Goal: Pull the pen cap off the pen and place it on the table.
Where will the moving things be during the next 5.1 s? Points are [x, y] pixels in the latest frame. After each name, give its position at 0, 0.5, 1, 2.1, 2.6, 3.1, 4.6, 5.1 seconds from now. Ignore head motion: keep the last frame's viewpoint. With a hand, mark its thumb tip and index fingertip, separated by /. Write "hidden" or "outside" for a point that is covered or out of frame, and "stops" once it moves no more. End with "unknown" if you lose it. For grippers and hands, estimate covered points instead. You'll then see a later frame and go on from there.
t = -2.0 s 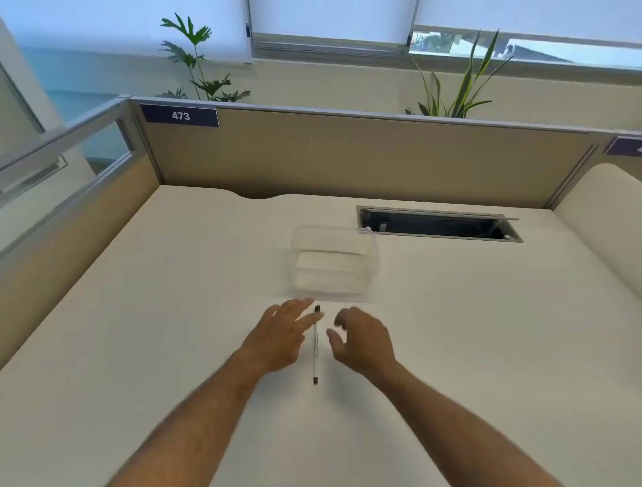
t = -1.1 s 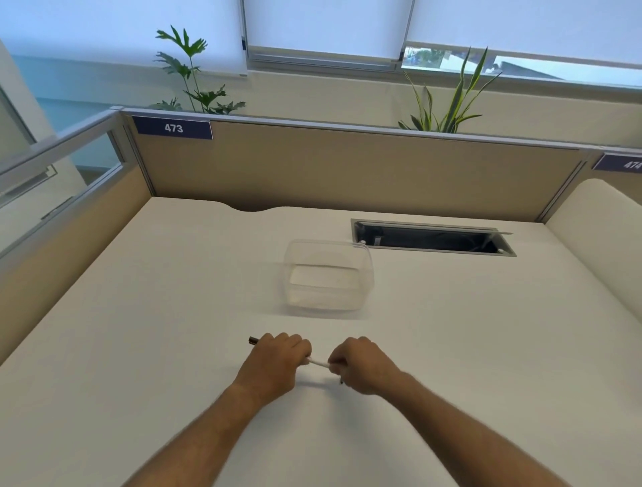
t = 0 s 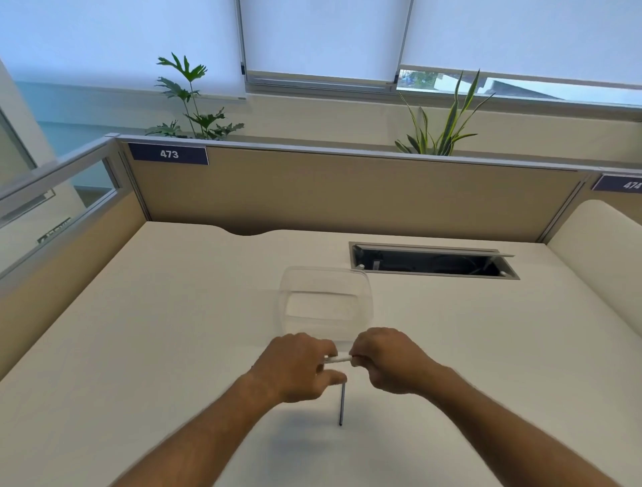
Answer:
left hand: [341, 369]/[329, 361] [339, 353]/[341, 357] [338, 352]/[329, 352] [336, 346]/[330, 350] [339, 347]/[334, 349] [335, 348]/[331, 351] [334, 344]/[350, 340] [342, 355]/[341, 350]
right hand: [362, 358]/[356, 365] [359, 358]/[352, 360] [355, 350]/[349, 349] [349, 363]/[349, 351] [348, 371]/[349, 340] [355, 355]/[353, 349] [346, 355]/[355, 349] [350, 351]/[349, 357]

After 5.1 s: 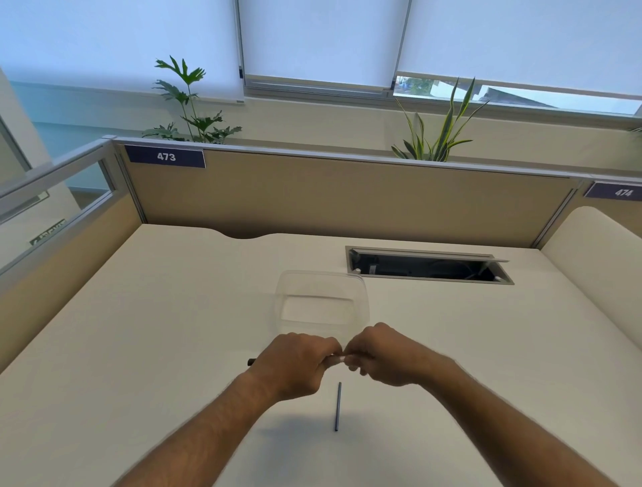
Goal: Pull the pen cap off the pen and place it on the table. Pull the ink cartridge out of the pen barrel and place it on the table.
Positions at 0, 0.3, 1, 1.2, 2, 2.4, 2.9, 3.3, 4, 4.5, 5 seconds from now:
white pen barrel with black end: [300, 359] [298, 359] [302, 355] [303, 356] [292, 352] [289, 352] [311, 346] [307, 367] [325, 356] [342, 354] [319, 368]
black pen cap: [352, 351] [350, 351] [346, 350] [350, 351] [351, 350] [357, 350] [376, 357] [381, 390] hidden hidden hidden
left hand: [338, 360]/[337, 354] [335, 359]/[339, 352] [328, 346]/[339, 351] [329, 348]/[338, 353] [322, 346]/[331, 350] [321, 345]/[325, 350] [313, 342]/[318, 342] [313, 349]/[309, 348] [317, 345]/[315, 344] [318, 378]/[313, 368] [275, 391]/[262, 358]
right hand: [346, 356]/[345, 361] [346, 357]/[339, 351] [350, 354]/[341, 349] [342, 359]/[342, 343] [344, 350]/[343, 351] [359, 347]/[355, 344] [372, 367]/[377, 360] [379, 395]/[387, 405] [344, 363]/[340, 376] [352, 346]/[373, 323] [320, 363]/[321, 329]

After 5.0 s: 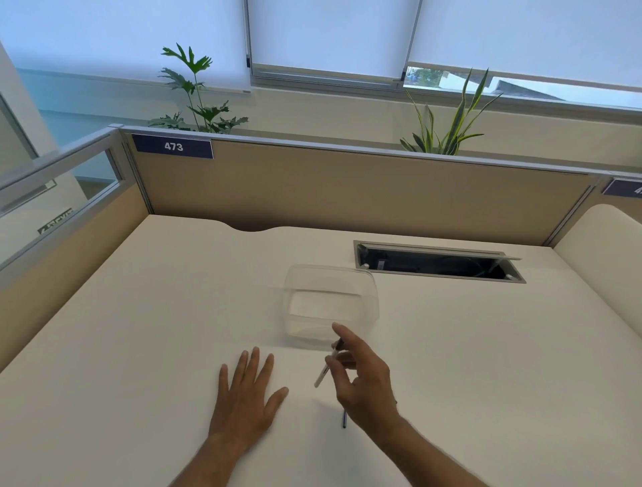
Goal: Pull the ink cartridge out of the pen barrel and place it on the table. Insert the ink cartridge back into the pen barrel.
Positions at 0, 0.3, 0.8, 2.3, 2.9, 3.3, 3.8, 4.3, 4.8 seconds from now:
white pen barrel with black end: [329, 365] [318, 367] [314, 379] [319, 361] [324, 357] [332, 344] [350, 355] [354, 364] [364, 347]
short dark ink cartridge: hidden hidden hidden [305, 378] [306, 377] [312, 372] [309, 325] [327, 297] [319, 313]
left hand: [283, 387]/[269, 353] [281, 386]/[266, 350] [281, 386]/[266, 351] [284, 388]/[271, 353] [319, 390]/[313, 364] [318, 377]/[317, 372] [314, 332]/[315, 327] [325, 294]/[323, 289] [353, 321]/[346, 327]
right hand: [330, 360]/[332, 326] [319, 364]/[319, 332] [318, 373]/[311, 341] [325, 352]/[324, 328] [325, 350]/[328, 321] [335, 339]/[345, 305] [351, 338]/[359, 307] [354, 348]/[362, 317] [367, 328]/[379, 304]

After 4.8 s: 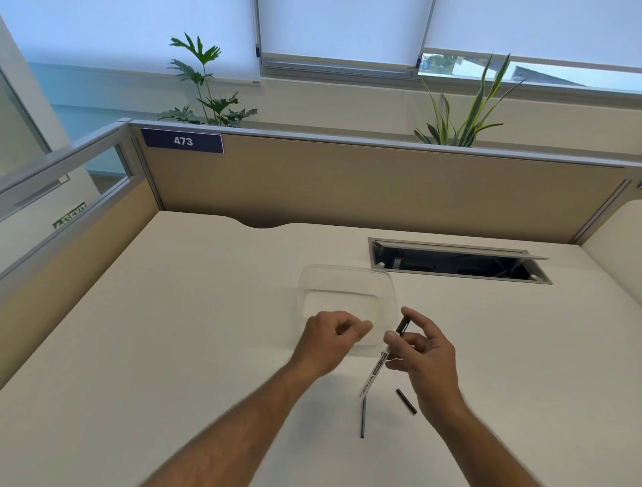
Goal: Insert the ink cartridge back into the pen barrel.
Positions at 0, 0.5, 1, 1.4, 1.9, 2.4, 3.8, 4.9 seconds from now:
white pen barrel with black end: [385, 356] [365, 364] [329, 356] [321, 371] [323, 369] [329, 358] [339, 376] [342, 370]
short dark ink cartridge: [336, 320] [328, 338] stops
blue ink cartridge: [363, 414] [363, 414] [363, 413] [366, 415] [376, 374] [383, 343] [392, 334] hidden
left hand: [374, 329]/[366, 334] [374, 369]/[368, 371] [335, 357]/[336, 365] [325, 366]/[304, 357] [319, 369]/[326, 362] [334, 369]/[331, 363] [346, 379]/[345, 365] [348, 375]/[347, 360]
right hand: [388, 337]/[401, 310] [372, 335]/[383, 311] [355, 417]/[379, 421] [372, 421]/[377, 424] [380, 383]/[375, 381] [382, 348]/[382, 338] [391, 331]/[404, 299] [361, 366]/[380, 315]

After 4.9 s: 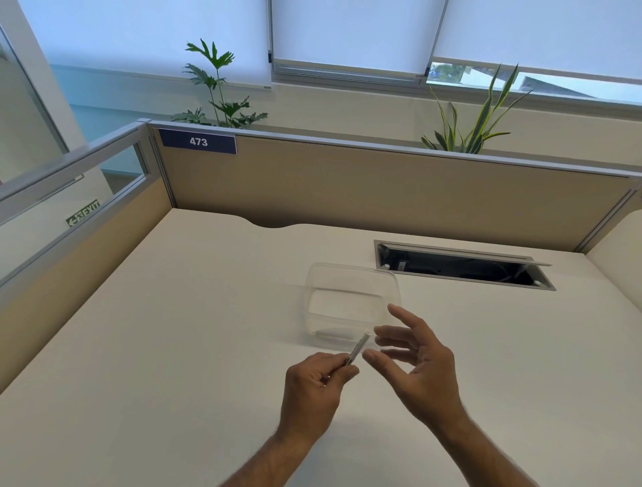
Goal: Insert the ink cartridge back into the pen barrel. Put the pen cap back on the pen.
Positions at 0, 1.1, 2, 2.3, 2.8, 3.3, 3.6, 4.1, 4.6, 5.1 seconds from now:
white pen barrel with black end: [348, 362] [336, 360] [340, 376] [343, 379] [350, 389] [357, 398] [362, 395] [361, 404] [360, 398] [359, 398]
black pen cap: hidden [405, 395] [400, 360] [395, 369] [400, 381] [406, 394] [411, 403] hidden hidden hidden
left hand: [354, 367]/[353, 352] [334, 364]/[342, 352] [341, 375]/[351, 365] [344, 379]/[354, 369] [357, 389]/[359, 383] [360, 400]/[363, 395] [367, 399]/[370, 389] [362, 401]/[359, 402] [363, 399]/[364, 394] [365, 401]/[366, 395]
right hand: [366, 356]/[385, 309] [405, 404]/[415, 404] [408, 369]/[409, 359] [404, 375]/[402, 366] [393, 390]/[394, 372] [400, 393]/[403, 407] [406, 379]/[418, 429] [405, 390]/[412, 414] [407, 387]/[401, 399] [400, 390]/[405, 414]

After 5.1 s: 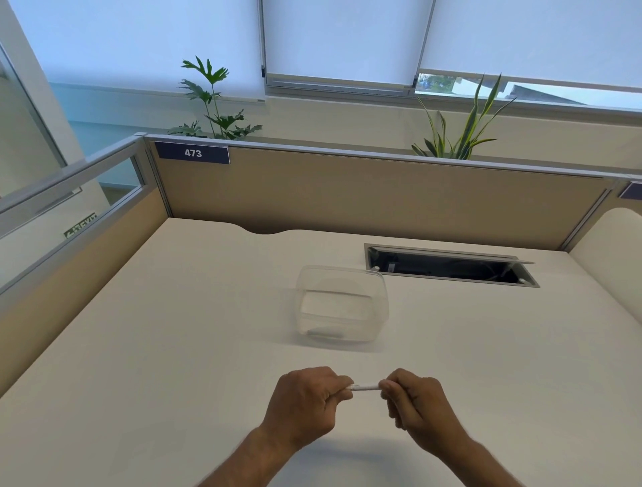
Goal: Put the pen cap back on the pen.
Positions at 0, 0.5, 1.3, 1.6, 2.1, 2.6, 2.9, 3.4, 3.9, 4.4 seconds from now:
right hand: [384, 380]/[388, 402] [383, 368]/[392, 414] [384, 384]/[387, 409] [377, 384]/[384, 417] [380, 391]/[377, 388] [381, 372]/[393, 421] [379, 390]/[382, 391] [382, 379]/[392, 410] [383, 378]/[382, 383] [387, 379]/[397, 402]

